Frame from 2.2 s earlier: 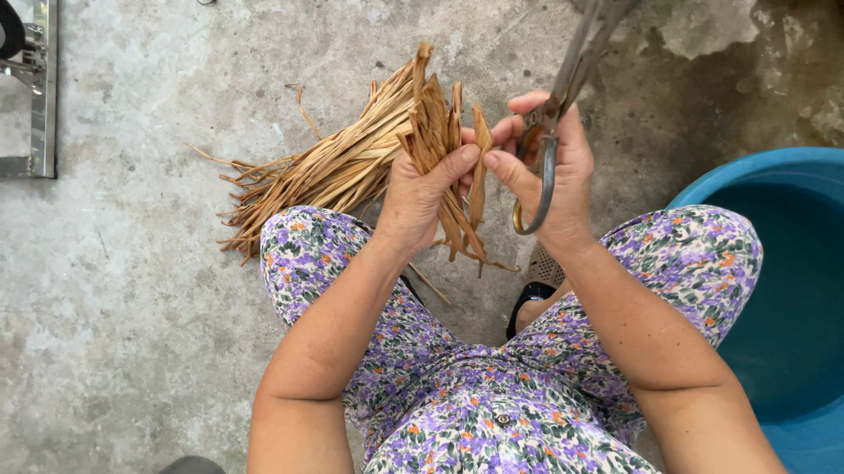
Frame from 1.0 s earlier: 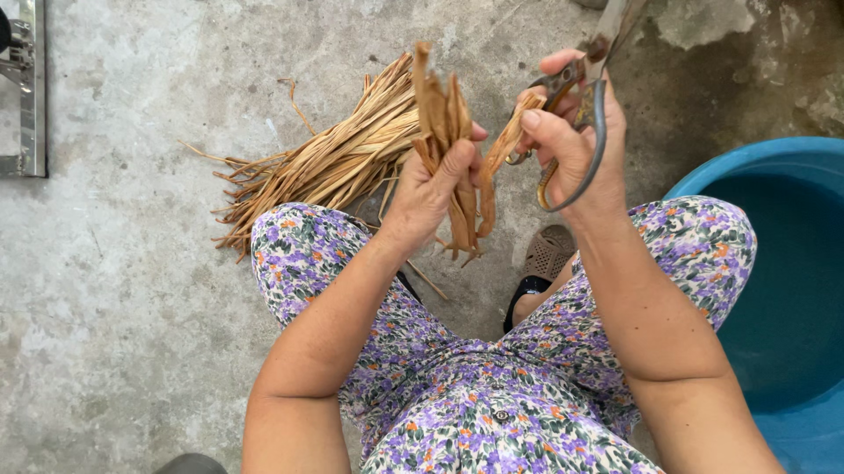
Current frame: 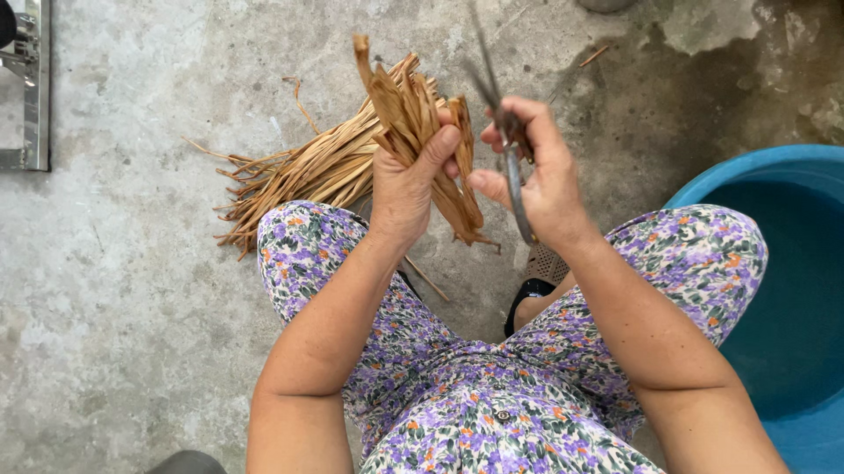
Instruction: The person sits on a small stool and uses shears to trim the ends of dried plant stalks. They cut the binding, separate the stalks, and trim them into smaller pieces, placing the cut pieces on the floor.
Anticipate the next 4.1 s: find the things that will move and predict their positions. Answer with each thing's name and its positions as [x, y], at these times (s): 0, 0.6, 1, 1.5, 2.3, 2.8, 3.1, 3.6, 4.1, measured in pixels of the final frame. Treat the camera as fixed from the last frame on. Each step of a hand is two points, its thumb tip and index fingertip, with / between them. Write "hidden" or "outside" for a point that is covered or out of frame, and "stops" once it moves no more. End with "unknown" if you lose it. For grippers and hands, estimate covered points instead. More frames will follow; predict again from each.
metal shears: [504, 121] [479, 143] [480, 135] [566, 103] [562, 82] [566, 88] [551, 97] [503, 113] [482, 142]
bunch of dried stalks: [422, 145] [415, 141] [419, 136] [455, 147] [476, 147] [450, 156] [436, 155] [423, 152] [415, 148]
left hand: [451, 133]/[452, 121] [440, 128]/[443, 117] [444, 127]/[445, 116] [481, 141]/[491, 123] [485, 158]/[489, 109] [482, 157]/[479, 147] [472, 145]/[471, 135] [453, 132]/[448, 121] [443, 129]/[434, 100]
right hand: [466, 179]/[498, 108] [448, 200]/[481, 137] [453, 182]/[472, 147] [503, 140]/[529, 97] [506, 123]/[530, 78] [504, 137]/[528, 87] [491, 138]/[519, 90] [461, 170]/[502, 100] [449, 198]/[482, 128]

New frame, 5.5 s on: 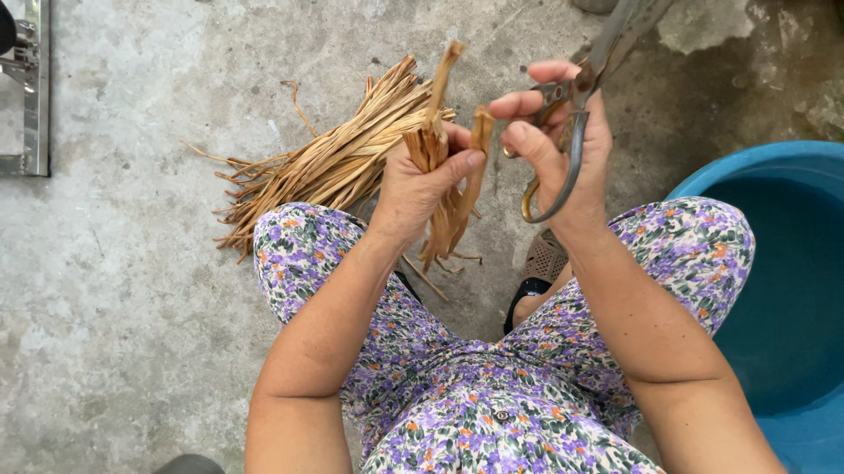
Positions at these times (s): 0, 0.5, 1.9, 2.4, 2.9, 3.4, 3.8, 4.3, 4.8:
metal shears: [583, 84] [530, 105] [498, 108] [544, 89] [515, 115] [552, 79] [505, 105] [465, 132] [476, 132]
bunch of dried stalks: [440, 158] [435, 159] [437, 148] [462, 145] [459, 136] [444, 147] [423, 145] stops
left hand: [478, 157]/[473, 145] [464, 144]/[460, 133] [465, 130]/[465, 114] [492, 146]/[472, 118] [485, 146]/[442, 78] [482, 151]/[477, 134] [447, 126]/[446, 113] [434, 116]/[437, 117] [435, 119]/[437, 111]
right hand: [514, 127]/[538, 81] [478, 146]/[505, 93] [464, 149]/[479, 111] [480, 139]/[517, 92] [467, 154]/[495, 105] [505, 126]/[526, 81] [464, 159]/[493, 95] [439, 189]/[472, 121] [449, 174]/[468, 138]

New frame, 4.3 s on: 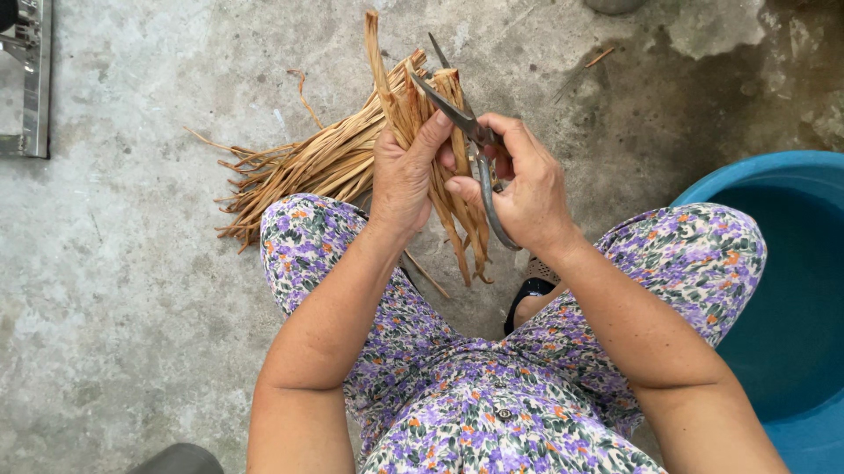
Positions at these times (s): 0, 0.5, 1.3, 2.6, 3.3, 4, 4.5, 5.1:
metal shears: [475, 132] [484, 132] [534, 99] [551, 88] [477, 129] [502, 113] [516, 116] [462, 151]
bunch of dried stalks: [425, 138] [428, 139] [471, 132] [462, 140] [424, 139] [421, 140] [491, 175] [438, 113]
left hand: [444, 115]/[447, 115] [445, 118]/[447, 110] [493, 149]/[456, 87] [493, 154]/[483, 134] [447, 122]/[450, 111] [422, 105]/[427, 90] [551, 238]/[539, 211] [425, 100]/[459, 87]
right hand: [446, 187]/[482, 122] [456, 174]/[476, 138] [483, 131]/[509, 90] [498, 142]/[522, 93] [446, 187]/[483, 120] [480, 134]/[481, 139] [486, 140]/[467, 146] [452, 175]/[463, 138]

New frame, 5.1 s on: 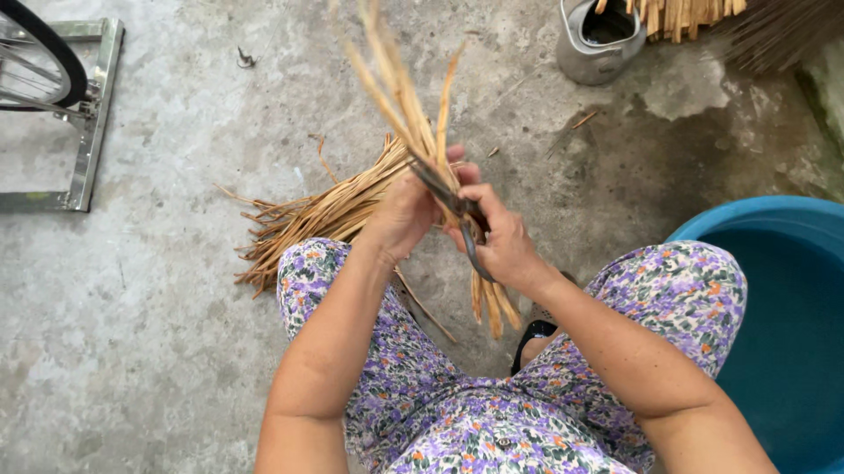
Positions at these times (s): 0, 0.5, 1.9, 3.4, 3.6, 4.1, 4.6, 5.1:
metal shears: [462, 211] [435, 255] [520, 160] [556, 143] [550, 138] [547, 142] [600, 107] [446, 186]
bunch of dried stalks: [439, 178] [398, 163] [375, 163] [400, 157] [407, 155] [428, 159] [411, 148] [401, 145]
left hand: [427, 168]/[458, 156] [384, 86]/[406, 80] [381, 124]/[406, 132] [407, 141]/[437, 162] [410, 144]/[440, 168] [431, 162]/[452, 177] [425, 154]/[432, 162] [401, 108]/[401, 71]
right hand: [453, 232]/[463, 199] [441, 268]/[440, 241] [506, 185]/[505, 166] [523, 179]/[540, 143] [519, 181]/[540, 140] [518, 182]/[536, 148] [553, 132]/[565, 123] [421, 230]/[435, 185]

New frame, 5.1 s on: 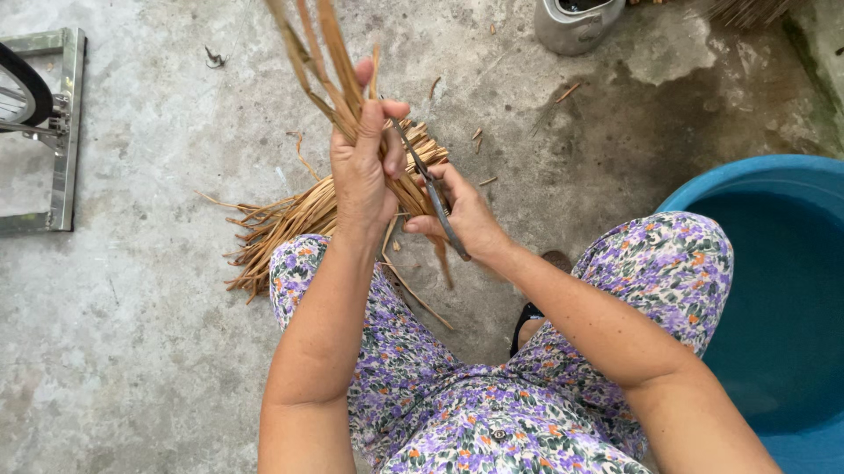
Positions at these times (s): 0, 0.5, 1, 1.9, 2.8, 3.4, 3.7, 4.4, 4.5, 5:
metal shears: [427, 179] [410, 209] [446, 156] [592, 148] [401, 123] [385, 126] stops
bunch of dried stalks: [376, 142] [319, 168] [341, 112] [557, 162] [538, 124] stops
left hand: [370, 105]/[367, 66] [258, 110]/[237, 76] [311, 93]/[264, 53] [312, 147]/[303, 125] [392, 93]/[421, 105] [374, 99]/[402, 109] [384, 95]/[412, 107] stops
right hand: [405, 226]/[416, 179] [403, 247]/[409, 211] [424, 179]/[436, 156] [562, 153]/[587, 149] [616, 237]/[612, 235] [552, 316]/[551, 319] [557, 311]/[557, 314] [558, 306]/[559, 312] [557, 307]/[558, 313] [586, 277]/[587, 284]

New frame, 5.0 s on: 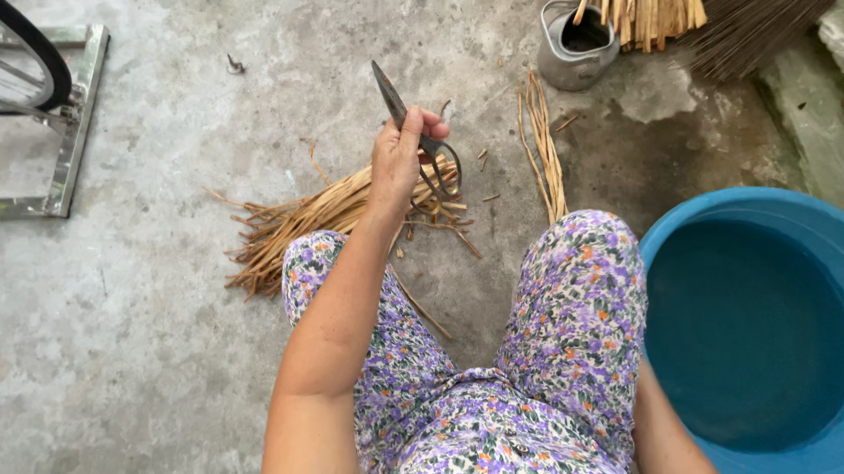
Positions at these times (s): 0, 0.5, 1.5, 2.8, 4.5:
metal shears: [414, 134] [420, 150] [505, 158] [488, 142] hidden
bunch of dried stalks: hidden hidden [366, 198] [346, 149] [454, 256]
left hand: [412, 108]/[433, 123] [406, 120]/[422, 132] [381, 203]/[369, 187] [354, 152]/[356, 142] [466, 207]/[471, 223]
right hand: [580, 295]/[581, 302] [435, 188]/[440, 140] [501, 192]/[506, 165] [480, 172]/[481, 158] unknown

